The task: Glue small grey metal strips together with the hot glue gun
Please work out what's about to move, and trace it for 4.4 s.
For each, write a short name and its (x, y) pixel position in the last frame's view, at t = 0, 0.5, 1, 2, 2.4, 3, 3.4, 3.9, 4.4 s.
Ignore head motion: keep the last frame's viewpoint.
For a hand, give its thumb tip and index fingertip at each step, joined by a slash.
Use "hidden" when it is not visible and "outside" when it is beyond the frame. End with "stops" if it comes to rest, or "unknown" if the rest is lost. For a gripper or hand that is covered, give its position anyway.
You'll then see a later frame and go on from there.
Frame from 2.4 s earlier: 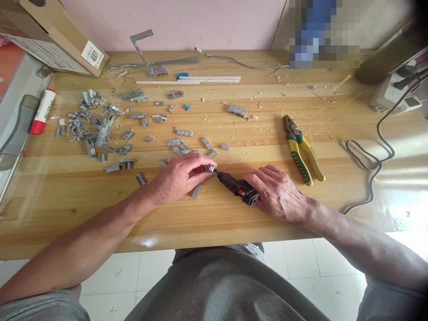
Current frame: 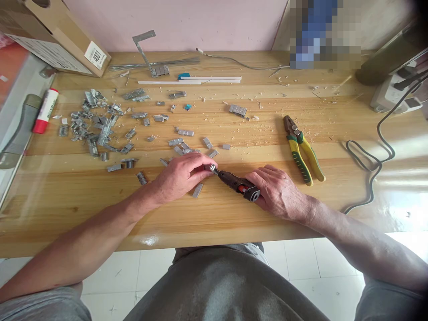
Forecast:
right hand: (248, 187)/(245, 188) (247, 188)/(245, 188) (248, 187)/(245, 187) (246, 187)/(246, 187) (247, 186)/(245, 183) (253, 181)/(246, 182) (254, 181)/(245, 183) (256, 180)/(247, 185) (253, 183)/(248, 186)

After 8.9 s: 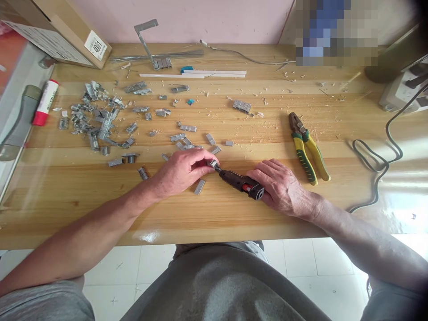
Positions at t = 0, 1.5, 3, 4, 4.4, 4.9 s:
black hot glue gun: (243, 184) (242, 184) (245, 184) (248, 182) (251, 178) (270, 158)
glued grey metal strip piece: (213, 163) (212, 163) (198, 139) (166, 86) (168, 88) (170, 90)
left hand: (215, 167)/(217, 165) (217, 167)/(217, 165) (205, 147)/(197, 138) (161, 87)/(167, 87) (161, 90)/(168, 93) (219, 169)/(218, 170)
right hand: (250, 183)/(247, 181) (250, 184)/(247, 183) (255, 184)/(247, 182) (261, 181)/(252, 180) (260, 181)/(254, 178) (268, 167)/(271, 163)

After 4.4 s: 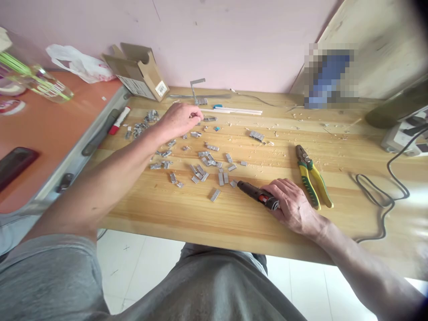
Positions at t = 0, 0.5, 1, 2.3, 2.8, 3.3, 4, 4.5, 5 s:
black hot glue gun: (259, 194) (275, 179) (276, 178) (272, 172) (260, 167) (258, 171) stops
left hand: (197, 119)/(201, 122) (231, 184)/(231, 184) (200, 137)/(203, 138) (196, 145)/(197, 143) (191, 167)/(194, 167) (188, 170)/(191, 172) (192, 168)/(189, 169) (186, 175)/(192, 174) (183, 172)/(189, 169)
right hand: (266, 197)/(261, 194) (273, 186)/(276, 183) (275, 186)/(277, 183) (271, 181)/(272, 177) (258, 174)/(260, 171) (257, 179)/(258, 176) stops

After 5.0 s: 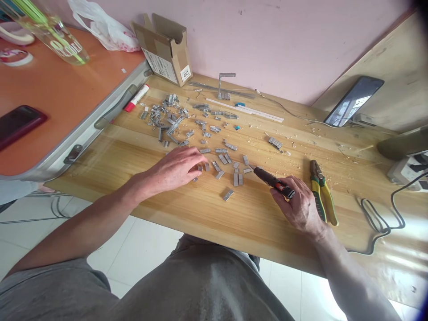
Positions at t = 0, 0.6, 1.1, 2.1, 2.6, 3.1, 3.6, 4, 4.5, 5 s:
black hot glue gun: (275, 182) (275, 183) (275, 183) (297, 189) (297, 209) (294, 208) (287, 208) (291, 211) (283, 213) (267, 215)
small grey metal strip: (241, 178) (241, 178) (241, 178) (248, 189) (248, 194) (248, 192) (248, 192) (242, 193) stops
left hand: (199, 167)/(205, 165) (172, 150)/(170, 158) (176, 163)/(180, 162) (248, 181)/(248, 189) (247, 185)/(245, 190) (234, 182)/(236, 179) (247, 191)/(241, 184) (236, 193)/(240, 192) (238, 192)/(239, 192) (238, 190)/(239, 192)
right hand: (272, 190)/(274, 186) (272, 191)/(275, 185) (272, 191)/(274, 185) (294, 197)/(297, 198) (295, 216)/(298, 220) (292, 216)/(295, 220) (286, 215)/(288, 215) (289, 219)/(292, 219) (282, 220)/(284, 219) (270, 221)/(269, 214)

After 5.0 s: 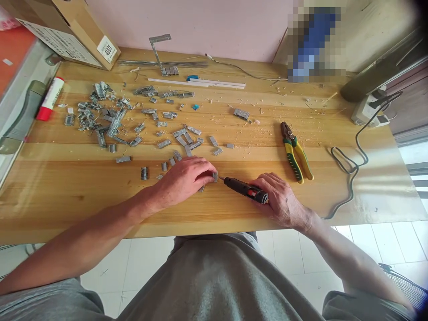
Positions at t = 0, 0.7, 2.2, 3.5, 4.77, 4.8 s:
black hot glue gun: (247, 190) (239, 186) (239, 171) (239, 168) stops
small grey metal strip: (215, 177) (215, 175) (215, 167) stops
left hand: (213, 175)/(214, 176) (213, 175)/(215, 174) (212, 166)/(215, 165) stops
right hand: (251, 195)/(248, 189) (246, 189)/(243, 187) (243, 176)/(244, 176) (242, 176)/(245, 175) (242, 174)/(241, 172) (242, 174)/(242, 172)

